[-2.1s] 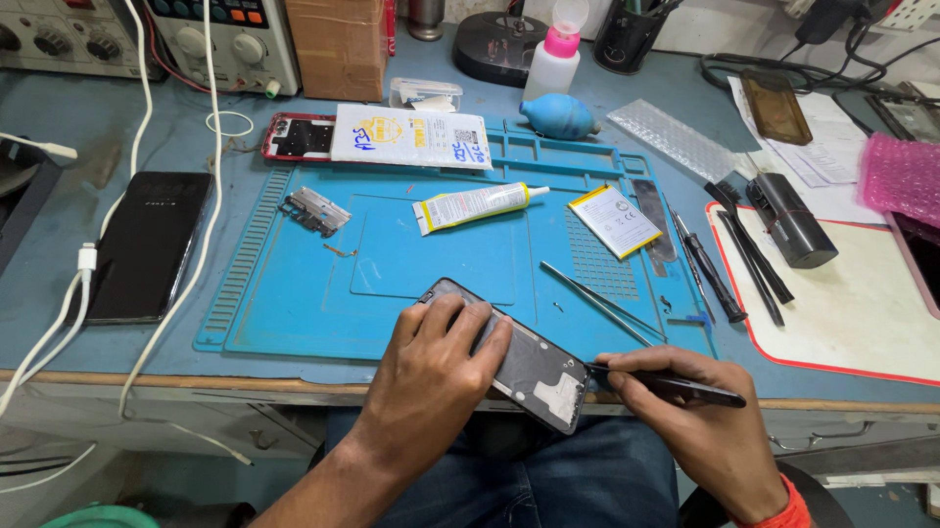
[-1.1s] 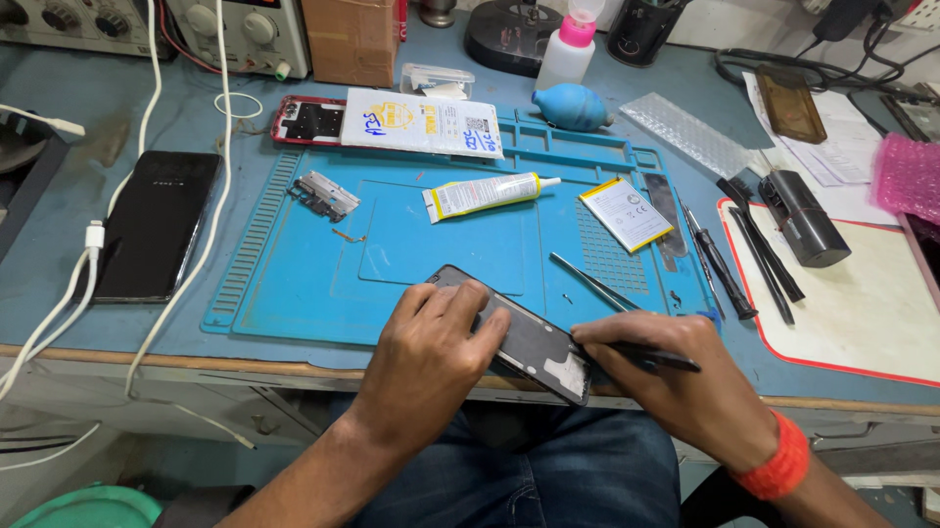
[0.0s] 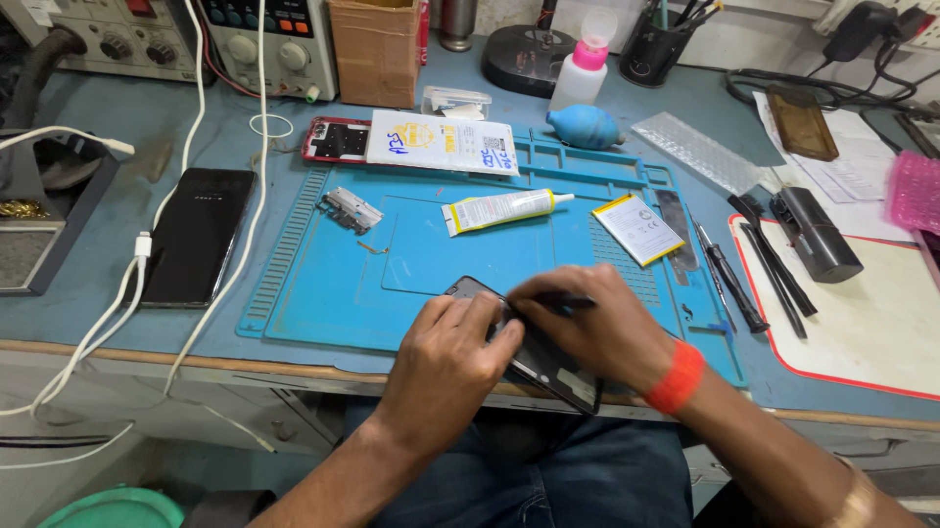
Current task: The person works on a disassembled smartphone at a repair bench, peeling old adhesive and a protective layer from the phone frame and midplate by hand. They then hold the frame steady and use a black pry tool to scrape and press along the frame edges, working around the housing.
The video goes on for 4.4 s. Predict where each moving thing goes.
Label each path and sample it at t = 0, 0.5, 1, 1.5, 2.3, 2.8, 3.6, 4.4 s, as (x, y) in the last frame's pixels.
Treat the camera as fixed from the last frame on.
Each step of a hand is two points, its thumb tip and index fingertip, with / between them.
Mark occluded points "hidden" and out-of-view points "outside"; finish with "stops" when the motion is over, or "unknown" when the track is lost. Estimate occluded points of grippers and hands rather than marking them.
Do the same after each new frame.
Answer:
gray smartphone frame: (526, 346) (531, 350) (576, 432) (518, 431) (501, 431) (501, 428) (506, 428) (513, 433)
black pry tool: (551, 301) (510, 273) (609, 341) (599, 340) (622, 348) (623, 349) (578, 333) (624, 343)
left hand: (497, 350)/(506, 331) (499, 350)/(510, 328) (538, 423)/(561, 412) (489, 402)/(503, 378) (484, 397)/(491, 382) (484, 394)/(501, 376) (486, 395)/(506, 371) (498, 399)/(516, 381)
right hand: (521, 309)/(511, 298) (492, 290)/(484, 281) (574, 352)/(561, 335) (571, 350)/(558, 335) (577, 357)/(567, 342) (578, 357)/(561, 335) (541, 343)/(529, 325) (576, 354)/(561, 337)

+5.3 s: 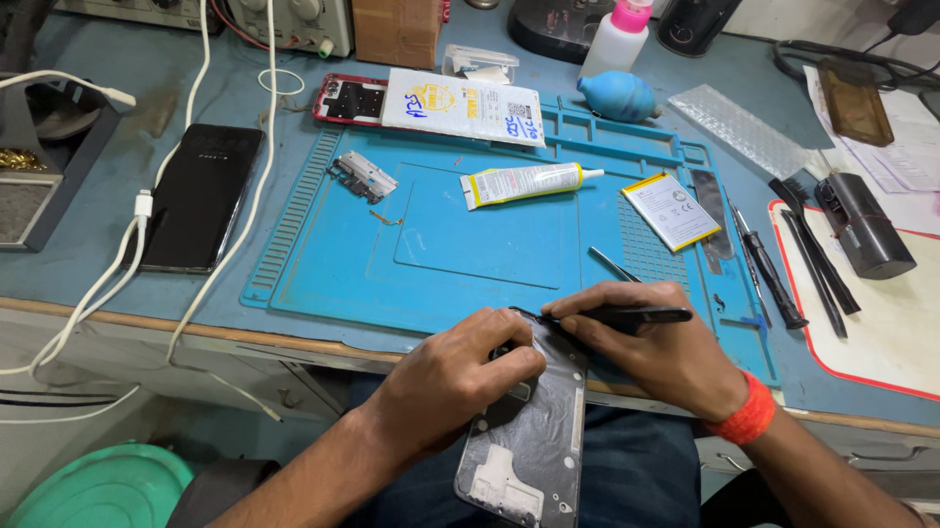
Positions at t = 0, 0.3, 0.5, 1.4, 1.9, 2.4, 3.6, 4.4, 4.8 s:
gray smartphone frame: (527, 421) (526, 421) (528, 420) (525, 417) (527, 418) (519, 416) (503, 402) (534, 372) (493, 345)
black pry tool: (617, 315) (602, 317) (588, 311) (598, 316) (593, 320) (570, 314) (569, 316) (618, 329) (612, 327)
left hand: (513, 379)/(531, 362) (509, 380)/(530, 361) (512, 376)/(528, 361) (508, 377)/(526, 361) (510, 378)/(525, 360) (515, 398)/(522, 362) (500, 420)/(511, 378) (505, 392)/(509, 363) (404, 349)/(448, 329)
right hand: (569, 325)/(553, 309) (555, 323)/(541, 305) (545, 318)/(533, 300) (551, 322)/(539, 304) (549, 327)/(535, 308) (535, 321)/(521, 304) (533, 322)/(521, 305) (581, 344)/(566, 332) (577, 341)/(563, 329)

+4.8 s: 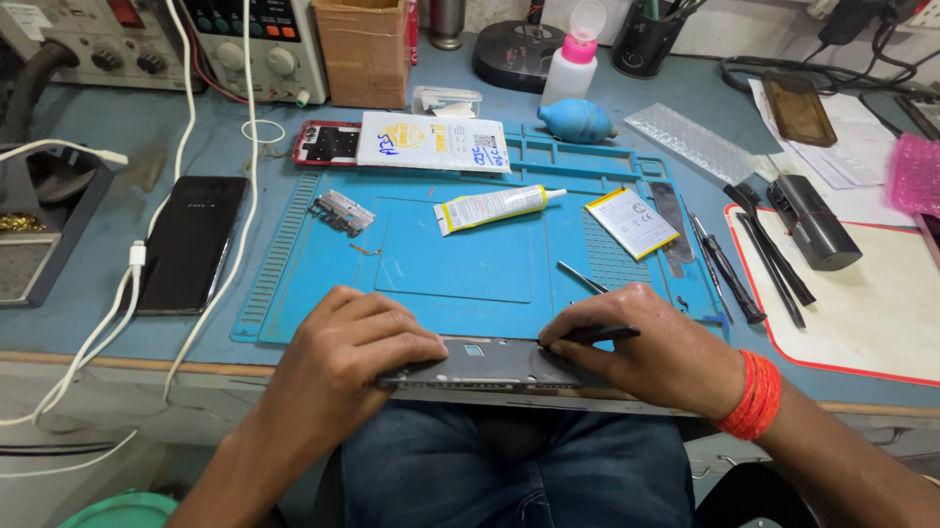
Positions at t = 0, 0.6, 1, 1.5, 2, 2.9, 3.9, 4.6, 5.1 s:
gray smartphone frame: (477, 362) (462, 350) (464, 347) (458, 347) (459, 347) (465, 343) (527, 361) (526, 361) (524, 371)
black pry tool: (589, 336) (599, 337) (592, 333) (592, 335) (599, 333) (518, 311) (568, 321) (507, 309) (517, 319)
left hand: (392, 373)/(432, 350) (380, 344)/(409, 327) (378, 350)/(407, 329) (377, 349)/(402, 329) (384, 348)/(405, 328) (392, 347)/(410, 328) (455, 362)/(472, 344) (448, 362)/(466, 343) (477, 411)/(494, 383)
right hand: (557, 352)/(544, 341) (563, 355)/(548, 344) (557, 350)/(541, 338) (558, 351)/(540, 339) (556, 350)/(537, 337) (492, 332)/(475, 322) (534, 341)/(516, 327) (486, 333)/(471, 322) (494, 338)/(471, 324)

